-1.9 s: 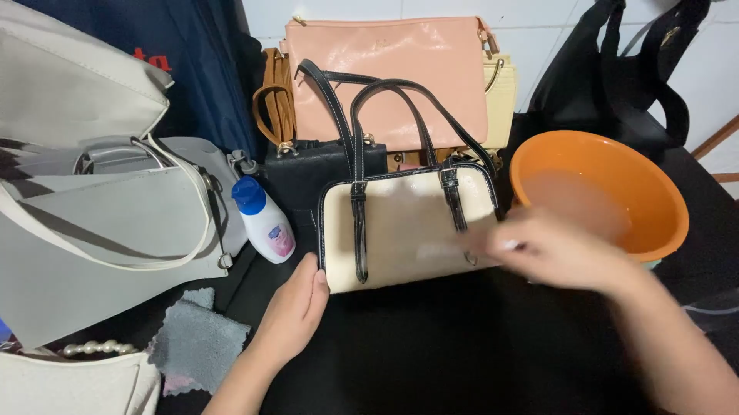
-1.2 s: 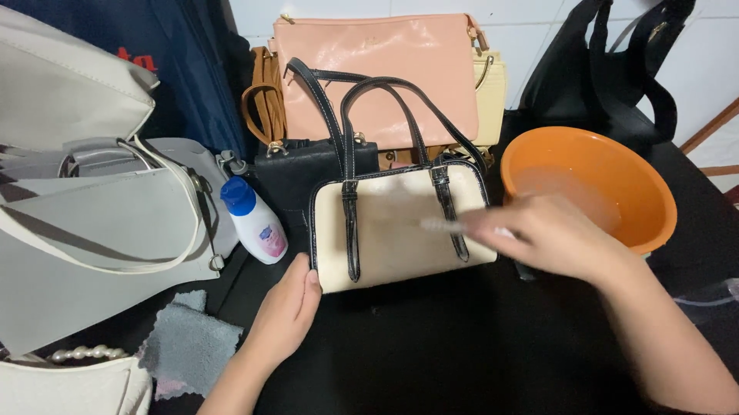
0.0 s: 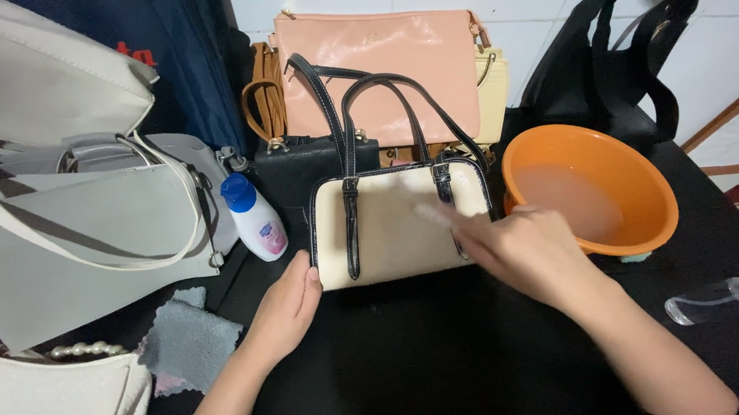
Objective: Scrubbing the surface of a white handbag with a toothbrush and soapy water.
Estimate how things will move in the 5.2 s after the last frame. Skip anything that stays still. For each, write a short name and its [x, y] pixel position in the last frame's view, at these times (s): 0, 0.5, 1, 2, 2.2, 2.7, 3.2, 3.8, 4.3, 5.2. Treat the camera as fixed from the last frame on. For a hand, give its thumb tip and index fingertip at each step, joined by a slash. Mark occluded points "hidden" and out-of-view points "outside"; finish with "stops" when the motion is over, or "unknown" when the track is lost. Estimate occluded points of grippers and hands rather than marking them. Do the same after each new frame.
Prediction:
white toothbrush: [436, 217] [422, 200] [432, 201] [462, 257] [434, 286] [466, 255] [427, 266] [459, 244] [427, 267] [455, 233]
left hand: [317, 272]/[309, 289] [317, 270]/[307, 291] [317, 272]/[308, 291] [317, 269]/[311, 291] [316, 269]/[314, 290] [316, 269]/[309, 293] [315, 271]/[314, 292] [315, 271]/[312, 291] [321, 271]/[321, 255] [315, 275]/[312, 288]
right hand: [465, 235]/[434, 203] [456, 231]/[438, 202] [462, 239]/[450, 207] [489, 320]/[477, 274] [470, 349]/[450, 304] [484, 306]/[482, 271] [458, 313]/[448, 279] [488, 293]/[480, 259] [451, 316]/[444, 283] [486, 275]/[476, 246]

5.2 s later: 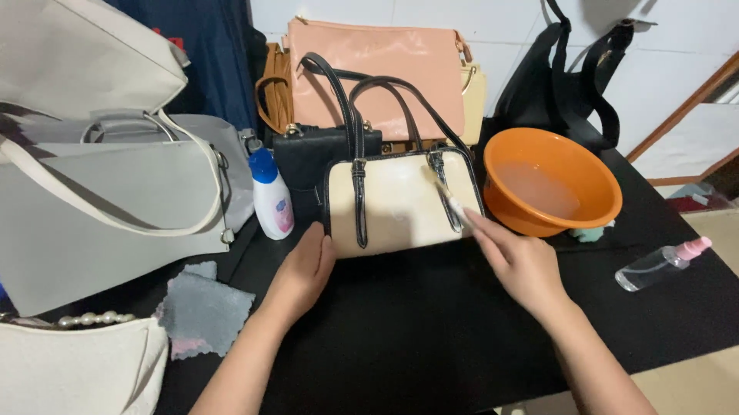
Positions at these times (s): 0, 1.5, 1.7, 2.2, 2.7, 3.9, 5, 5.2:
white toothbrush: [454, 205] [418, 257] [458, 219] [434, 270] [429, 251] [446, 247] [475, 197] [477, 196]
right hand: [481, 238]/[471, 216] [450, 297]/[435, 262] [485, 261]/[477, 231] [466, 304]/[448, 279] [455, 294]/[439, 259] [474, 283]/[460, 255] [496, 233]/[479, 207] [500, 237]/[489, 220]

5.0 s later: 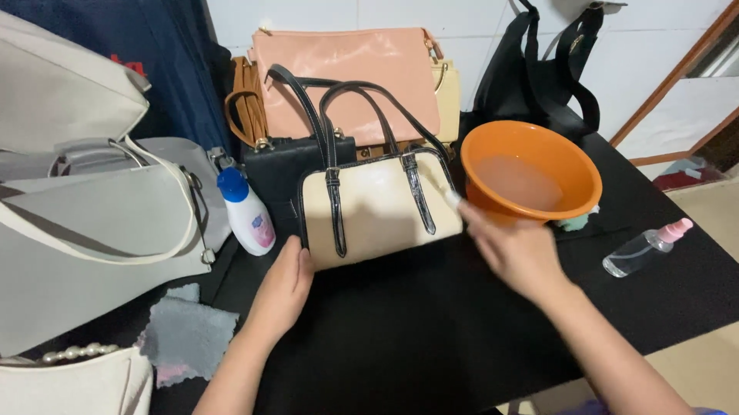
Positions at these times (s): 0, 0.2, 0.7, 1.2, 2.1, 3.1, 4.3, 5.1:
white toothbrush: [451, 197] [454, 196] [451, 207] [466, 210] [463, 198] [447, 207] [459, 203] [465, 198]
right hand: [475, 231]/[456, 207] [480, 235]/[467, 219] [481, 244]/[462, 217] [495, 252]/[484, 222] [490, 235]/[479, 210] [475, 248]/[461, 216] [485, 240]/[470, 208] [489, 234]/[478, 203]

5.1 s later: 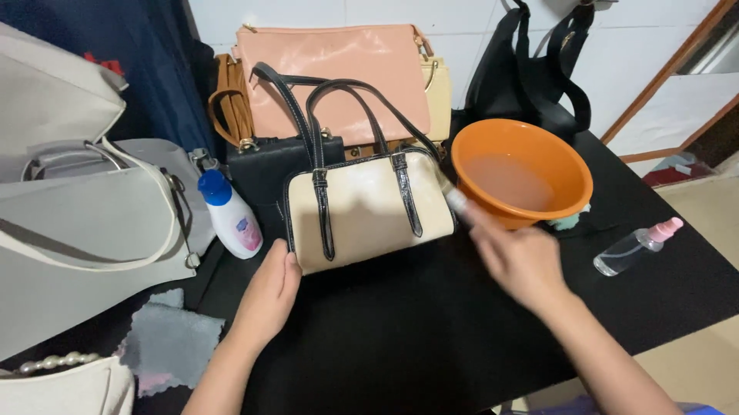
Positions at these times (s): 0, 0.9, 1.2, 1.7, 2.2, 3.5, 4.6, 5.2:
white toothbrush: [455, 199] [445, 209] [456, 198] [442, 224] [454, 211] [458, 230] [459, 236] [469, 190]
right hand: [479, 235]/[468, 204] [473, 243]/[458, 213] [483, 236]/[473, 205] [474, 265]/[459, 234] [479, 252]/[464, 215] [486, 268]/[473, 232] [488, 249]/[465, 232] [502, 210]/[488, 191]

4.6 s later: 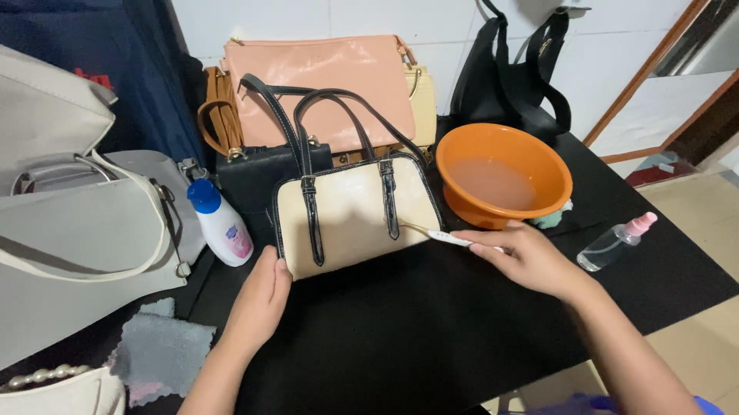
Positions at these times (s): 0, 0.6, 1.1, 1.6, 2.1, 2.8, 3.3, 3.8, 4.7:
white toothbrush: [445, 237] [453, 193] [453, 217] [451, 254] [464, 252] [453, 268] [444, 255] [454, 236] [475, 233]
right hand: [472, 249]/[450, 234] [485, 212]/[472, 194] [482, 231]/[462, 217] [485, 286]/[470, 259] [491, 295]/[483, 268] [474, 306]/[466, 277] [475, 293]/[462, 268] [488, 270]/[474, 247] [504, 276]/[494, 247]

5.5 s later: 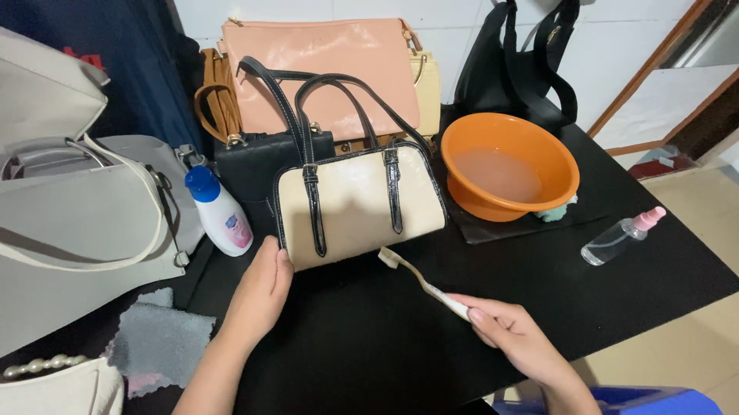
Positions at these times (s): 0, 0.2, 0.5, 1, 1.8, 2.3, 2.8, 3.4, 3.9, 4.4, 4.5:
white toothbrush: [434, 290] [418, 278] [356, 211] [326, 229] [315, 253] [318, 245] [328, 223] [313, 247] [326, 224] [325, 222] [314, 245]
right hand: [472, 312]/[445, 294] [457, 293]/[429, 299] [384, 234]/[375, 215] [351, 263]/[338, 233] [333, 295]/[318, 253] [339, 283]/[325, 265] [353, 257]/[333, 227] [334, 292]/[314, 252] [345, 261]/[339, 256] [359, 271]/[332, 227] [333, 287]/[315, 250]

